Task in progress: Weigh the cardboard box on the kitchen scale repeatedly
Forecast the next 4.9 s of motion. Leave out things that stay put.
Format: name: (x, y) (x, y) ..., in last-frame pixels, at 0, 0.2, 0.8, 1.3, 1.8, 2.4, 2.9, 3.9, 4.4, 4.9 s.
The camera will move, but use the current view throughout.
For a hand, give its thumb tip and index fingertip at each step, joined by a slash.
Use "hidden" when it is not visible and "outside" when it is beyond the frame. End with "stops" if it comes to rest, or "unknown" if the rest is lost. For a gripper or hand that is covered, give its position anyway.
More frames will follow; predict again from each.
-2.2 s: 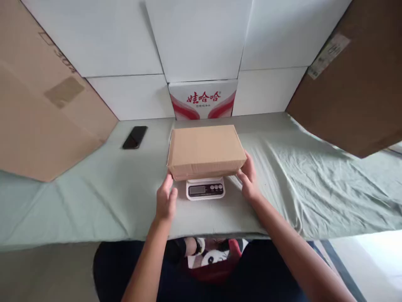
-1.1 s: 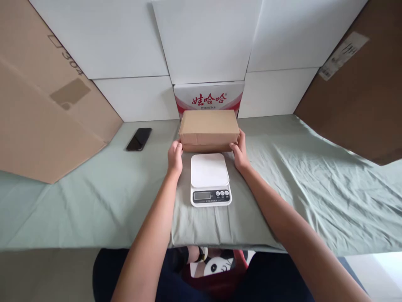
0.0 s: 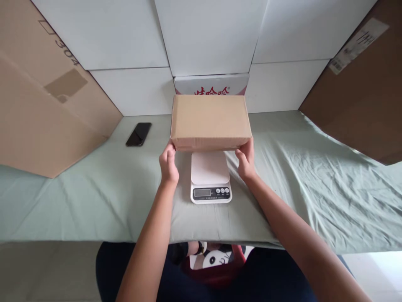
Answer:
small brown cardboard box: (211, 122) (213, 143) (215, 154) (213, 154) (207, 128) (209, 131) (210, 124) (213, 154) (213, 152) (211, 126)
left hand: (169, 150)/(179, 140) (167, 175)/(179, 159) (171, 185)/(179, 168) (167, 186)/(174, 168) (172, 137)/(180, 133) (164, 138)/(173, 132) (171, 147)/(178, 135) (167, 192)/(172, 166) (165, 189)/(172, 165) (180, 138)/(184, 135)
right hand: (237, 150)/(240, 129) (240, 170)/(246, 147) (245, 177)/(249, 155) (245, 178)/(250, 155) (230, 141)/(238, 121) (236, 138)/(242, 123) (234, 146)/(243, 122) (246, 175)/(255, 150) (247, 175)/(253, 149) (234, 138)/(241, 118)

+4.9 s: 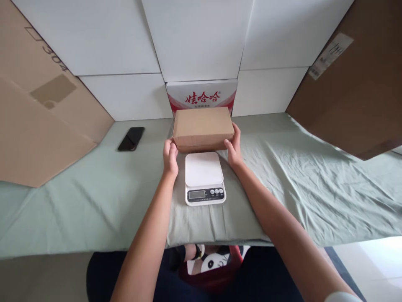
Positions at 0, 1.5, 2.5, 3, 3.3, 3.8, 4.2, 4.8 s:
small brown cardboard box: (203, 129) (205, 132) (206, 156) (206, 156) (206, 156) (206, 146) (201, 131) (203, 133)
left hand: (173, 142)/(177, 138) (165, 166)/(173, 149) (168, 189)/(172, 168) (158, 187)/(160, 165) (161, 187)/(164, 165) (161, 172)/(169, 157) (171, 143)/(177, 138) (165, 141)/(172, 137)
right hand: (225, 140)/(231, 121) (231, 161)/(240, 135) (234, 173)/(238, 150) (242, 170)/(248, 148) (241, 172)/(245, 149) (236, 162)/(242, 138) (225, 140)/(227, 126) (230, 140)/(232, 129)

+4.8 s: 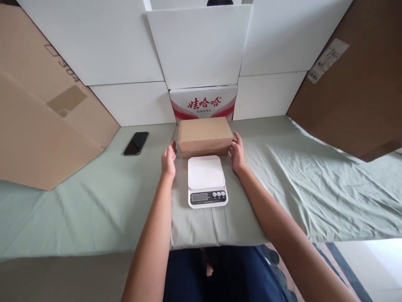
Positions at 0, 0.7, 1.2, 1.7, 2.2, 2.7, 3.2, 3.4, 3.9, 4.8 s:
small brown cardboard box: (205, 137) (204, 137) (207, 158) (205, 158) (206, 159) (206, 158) (207, 130) (205, 135) (204, 136) (207, 130)
left hand: (168, 145)/(175, 141) (168, 166)/(176, 159) (170, 193)/(177, 174) (168, 189)/(174, 171) (159, 190)/(163, 168) (166, 192)/(172, 171) (176, 144)/(182, 140) (177, 146)/(183, 143) (154, 143)/(162, 139) unknown
right hand: (231, 143)/(233, 133) (230, 167)/(238, 141) (235, 179)/(240, 156) (236, 177)/(237, 156) (246, 170)/(247, 153) (239, 175)/(241, 152) (228, 144)/(235, 126) (224, 145)/(230, 131) (241, 139)/(245, 131) (231, 146)/(235, 127)

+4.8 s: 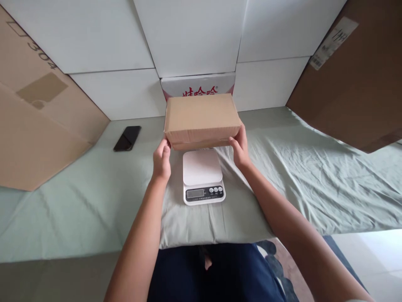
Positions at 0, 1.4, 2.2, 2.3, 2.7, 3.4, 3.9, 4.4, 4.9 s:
small brown cardboard box: (202, 122) (201, 151) (205, 124) (204, 120) (200, 130) (201, 130) (201, 122) (204, 149) (202, 152)
right hand: (228, 139)/(232, 118) (246, 162)/(249, 141) (237, 144)/(244, 115) (233, 138)/(239, 112) (225, 136)/(229, 118) (222, 139)/(229, 121) (227, 141)/(239, 114) (234, 173)/(246, 144) (234, 174)/(243, 146)

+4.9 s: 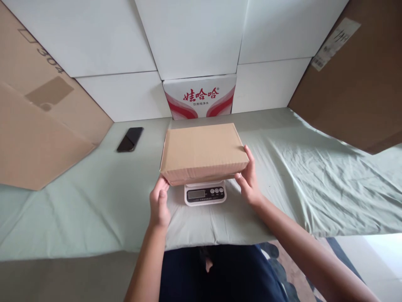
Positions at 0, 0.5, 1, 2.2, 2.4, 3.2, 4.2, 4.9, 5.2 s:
small brown cardboard box: (203, 154) (203, 154) (203, 154) (200, 130) (200, 130) (204, 154) (202, 153) (201, 119) (201, 128)
left hand: (161, 189)/(171, 170) (151, 190)/(154, 164) (156, 191)/(164, 167) (169, 139)/(176, 135) (170, 139)/(178, 138) (156, 198)/(170, 176) (147, 192)/(153, 164) (150, 139)/(167, 129) (169, 140)/(177, 134)
right hand: (235, 176)/(244, 147) (252, 168)/(263, 141) (244, 170)/(247, 144) (227, 136)/(232, 118) (223, 137)/(227, 120) (235, 180)/(250, 148) (241, 174)/(251, 144) (239, 140)/(242, 110) (224, 137)/(227, 119)

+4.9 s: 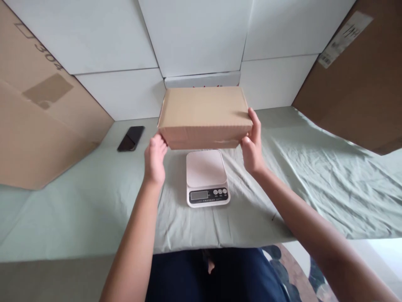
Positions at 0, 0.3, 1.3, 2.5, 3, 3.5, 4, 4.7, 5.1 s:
small brown cardboard box: (205, 118) (203, 128) (203, 130) (205, 154) (205, 154) (205, 154) (208, 140) (204, 130) (205, 130)
left hand: (152, 139)/(170, 128) (171, 140)/(180, 134) (169, 142)/(179, 138) (158, 191)/(171, 171) (152, 193)/(160, 166) (155, 192)/(165, 167) (153, 175)/(170, 154) (166, 140)/(174, 134) (157, 139)/(168, 133)
right hand: (245, 140)/(248, 109) (228, 138)/(231, 118) (228, 139)/(232, 120) (238, 179)/(247, 149) (247, 173)/(257, 144) (244, 173)/(251, 146) (249, 160)/(249, 130) (229, 135)/(232, 120) (231, 136)/(234, 121)

